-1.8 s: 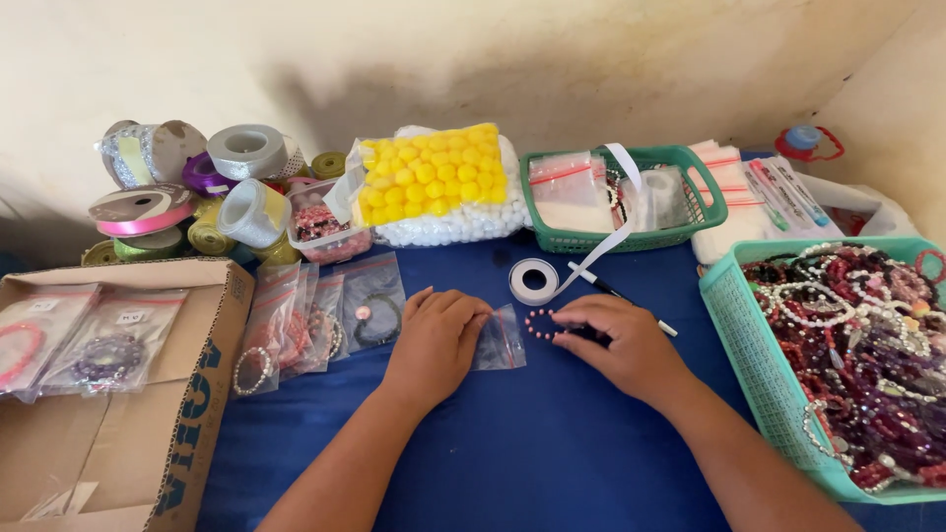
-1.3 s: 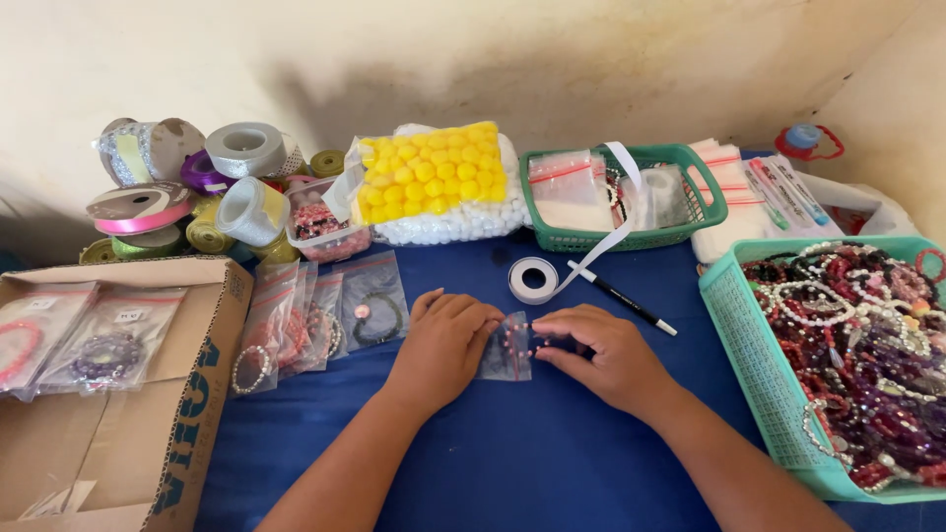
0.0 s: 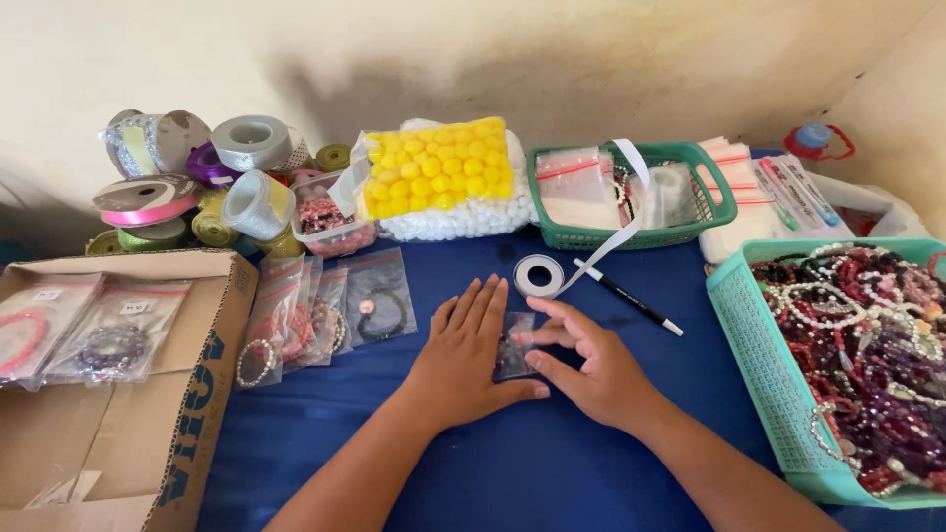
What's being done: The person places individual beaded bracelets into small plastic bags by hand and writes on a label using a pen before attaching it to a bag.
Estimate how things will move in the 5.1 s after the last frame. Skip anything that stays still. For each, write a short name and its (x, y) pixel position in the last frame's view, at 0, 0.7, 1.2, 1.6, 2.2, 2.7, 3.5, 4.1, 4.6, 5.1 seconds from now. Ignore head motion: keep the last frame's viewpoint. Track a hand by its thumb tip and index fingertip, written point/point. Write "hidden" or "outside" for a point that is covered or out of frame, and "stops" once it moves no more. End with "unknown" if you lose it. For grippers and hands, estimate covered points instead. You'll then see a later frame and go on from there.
pink and black beaded bracelet: (510, 352) (519, 357) (519, 398) (517, 401) (512, 404) (512, 396) (486, 364) (434, 341) (390, 323) (390, 323)
small clear zip bag: (511, 347) (512, 358) (515, 371) (513, 375) (507, 377) (510, 366) (481, 332) (390, 297) (380, 301) (380, 301)
left hand: (541, 393)/(498, 285) (499, 311)/(500, 308) (518, 335)/(523, 333) (522, 335)/(526, 334) (523, 333)/(525, 335) (493, 320)/(492, 326) (455, 294)/(459, 295) (384, 263)/(367, 238) (531, 369)/(518, 327) (662, 437)/(642, 388)
right hand: (534, 361)/(530, 302) (546, 331)/(542, 297) (549, 331)/(541, 308) (544, 334)/(537, 336) (539, 335)/(533, 341) (542, 328)/(539, 337) (554, 312)/(543, 305) (548, 316)/(541, 305) (545, 335)/(543, 316) (829, 321)/(823, 316)

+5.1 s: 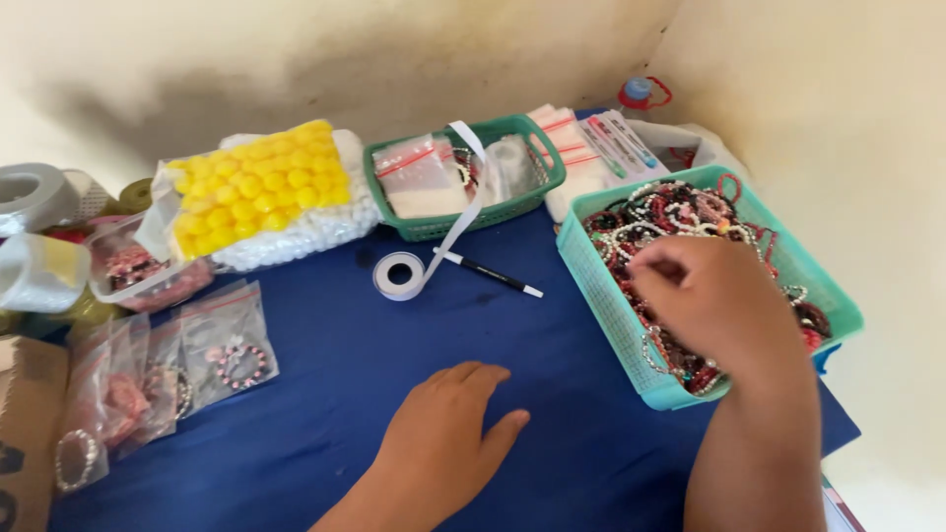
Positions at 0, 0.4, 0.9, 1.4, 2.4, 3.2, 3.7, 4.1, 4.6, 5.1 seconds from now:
white pearl bracelet: hidden (646, 245) (637, 246) (561, 289) (358, 360) (362, 359) (362, 359) (362, 359) (363, 362) (414, 323)
small clear zip bag: hidden hidden hidden hidden (399, 181) (401, 184) (341, 325) (351, 363) (350, 368) (360, 381)
left hand: (520, 420)/(500, 376) (623, 303)/(624, 290) (622, 282)/(608, 238) (547, 303)/(542, 294) (342, 341)/(329, 321) (343, 343)/(325, 319) (340, 347)/(272, 291) (341, 351)/(359, 346) (346, 349)/(343, 348) (370, 355)/(368, 342)
right hand: (639, 276)/(637, 272) (664, 275)/(657, 256) (649, 257)/(654, 250) (583, 263)/(577, 244) (421, 209)/(424, 199) (418, 174)/(422, 168) (385, 324)/(388, 312) (406, 332)/(399, 329) (381, 385)/(376, 359) (419, 337)/(414, 316)

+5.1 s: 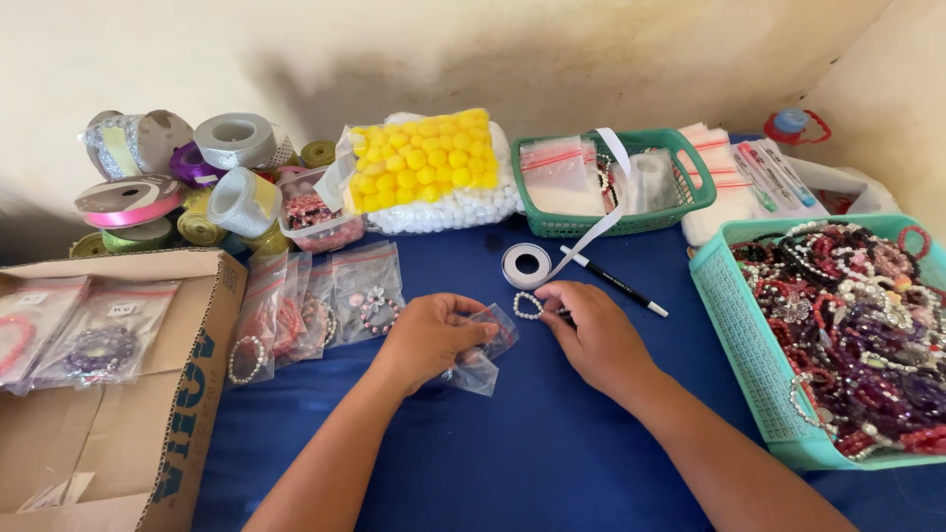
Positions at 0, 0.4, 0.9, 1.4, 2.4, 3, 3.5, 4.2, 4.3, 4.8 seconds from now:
white pearl bracelet: (535, 306) (540, 334) (542, 342) (513, 341) (511, 347) (508, 338) (507, 347) (488, 361) (489, 353) (515, 379)
small clear zip bag: (479, 349) (477, 352) (478, 352) (476, 363) (474, 368) (487, 363) (491, 368) (493, 360) (491, 350) (517, 373)
left hand: (493, 326)/(489, 315) (493, 333)/(490, 324) (495, 334)/(488, 331) (497, 345)/(495, 345) (499, 345)/(500, 343) (500, 322)/(513, 330) (507, 326)/(520, 328) (502, 311)/(517, 319) (493, 302)/(513, 301) (505, 327)/(509, 327)
right hand: (543, 318)/(542, 298) (541, 345)/(527, 308) (549, 358)/(543, 346) (525, 346)/(524, 330) (537, 341)/(520, 336) (541, 332)/(524, 318) (531, 329)/(519, 318) (520, 357)/(507, 305) (525, 336)/(526, 288) (525, 327)/(517, 324)

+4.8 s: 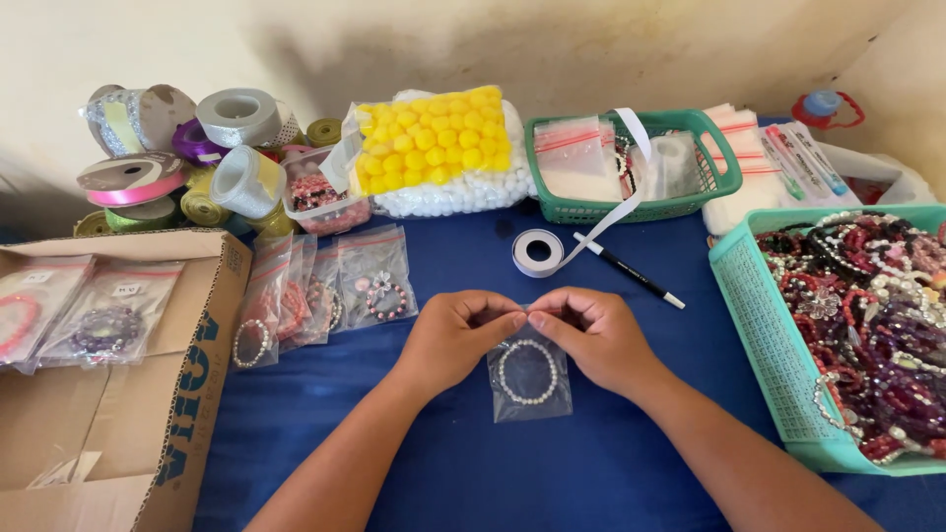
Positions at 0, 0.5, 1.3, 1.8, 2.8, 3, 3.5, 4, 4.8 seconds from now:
white pearl bracelet: (526, 371) (529, 369) (434, 318) (418, 309) (385, 292) stops
small clear zip bag: (529, 365) (529, 363) (435, 299) (394, 276) (381, 279) stops
black and white bracelet with flower charm: hidden hidden hidden hidden hidden hidden (829, 246) (822, 246) (639, 361)
left hand: (518, 318)/(521, 319) (517, 315)/(516, 316) (404, 262)/(410, 247) (388, 244)/(365, 207) (701, 353)/(679, 350) (775, 298)/(774, 282) (809, 249)/(800, 234) (825, 240)/(826, 219) (649, 346)/(661, 323)
right hand: (538, 319)/(529, 316) (535, 315)/(531, 316) (544, 307)/(534, 288) (541, 308)/(532, 291) (782, 283)/(779, 277) (879, 286)/(865, 272) (871, 248)/(860, 247) (842, 297)/(837, 286) (732, 285)/(744, 255)

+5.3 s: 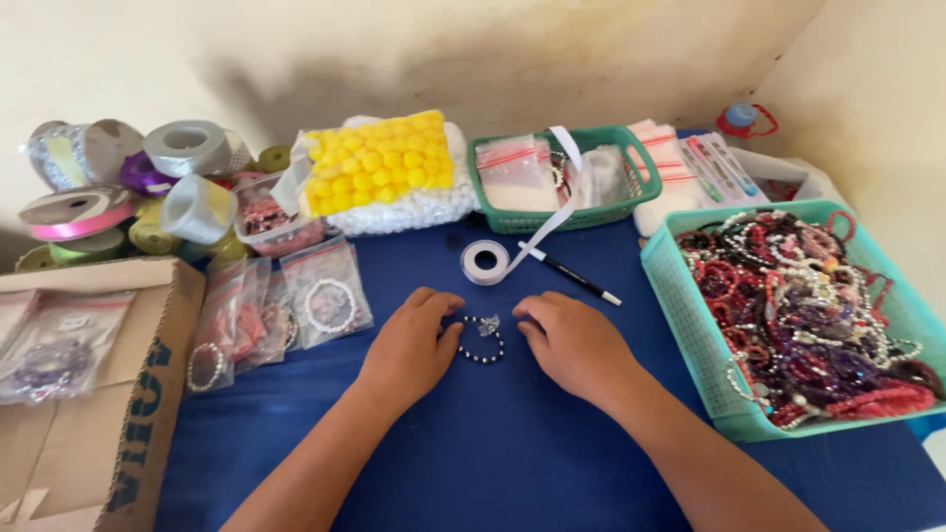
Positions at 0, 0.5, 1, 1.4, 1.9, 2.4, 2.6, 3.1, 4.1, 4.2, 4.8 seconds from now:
black and white bracelet with flower charm: (480, 340) (456, 341) (456, 341) (456, 341) (456, 341) (456, 341) (456, 341) (456, 341) (482, 299) (484, 294) (457, 324)
small clear zip bag: hidden (501, 174) (502, 168) (483, 193) (453, 281) (441, 276) (431, 280) (434, 283) (431, 332) (432, 330) (439, 344)
left hand: (457, 328)/(459, 307) (449, 301)/(438, 314) (445, 302)/(440, 303) (445, 307)/(436, 296) (434, 306)/(416, 255) (447, 309)/(441, 303) (441, 303)/(430, 301) (465, 320)/(440, 314) (435, 305)/(428, 313) (434, 305)/(428, 312) (451, 322)/(442, 306)
right hand: (522, 326)/(520, 319) (524, 196)/(524, 185) (511, 172)/(525, 169) (495, 213)/(502, 208) (477, 321)/(482, 309) (491, 291)/(493, 284) (493, 291)/(497, 287) (482, 300)/(481, 302) (486, 310)/(492, 294) (489, 305)/(494, 292) (479, 331)/(473, 309)

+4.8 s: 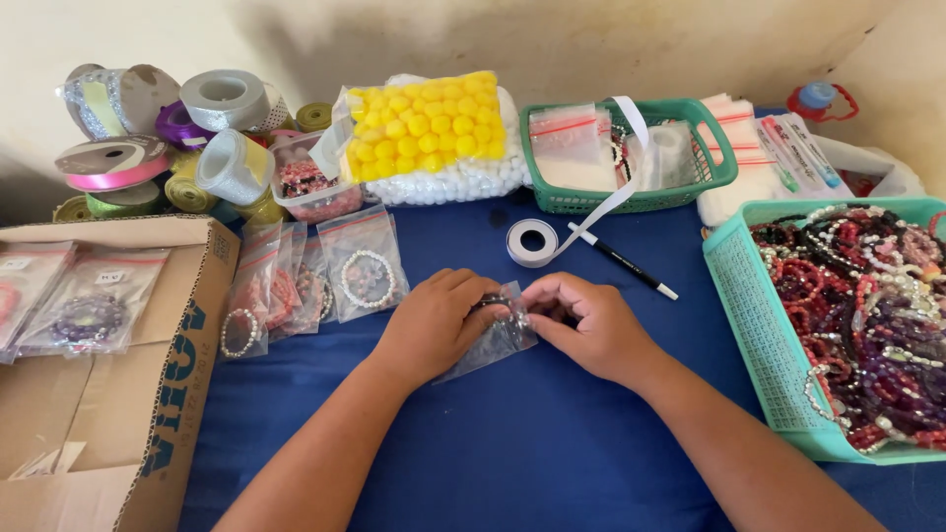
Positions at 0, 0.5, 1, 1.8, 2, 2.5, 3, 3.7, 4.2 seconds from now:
black and white bracelet with flower charm: (507, 313) (494, 323) (502, 359) (504, 356) (503, 364) (504, 362) (508, 355) (426, 290) hidden
small clear zip bag: (489, 334) (492, 330) (504, 346) (502, 339) (504, 346) (503, 343) (506, 332) (420, 268) (373, 261)
left hand: (503, 311)/(494, 294) (508, 312)/(501, 300) (510, 310)/(511, 288) (512, 298)/(514, 291) (517, 303)/(520, 298) (515, 297)/(515, 297) (483, 289)/(480, 294) (385, 233)/(386, 236) (346, 221)/(310, 184)
right hand: (531, 322)/(525, 299) (535, 295)/(540, 284) (537, 307)/(529, 297) (536, 294)/(530, 295) (530, 299)/(528, 300) (532, 295)/(536, 298) (536, 287)/(540, 293) (536, 299)/(533, 261) (523, 305)/(520, 273)

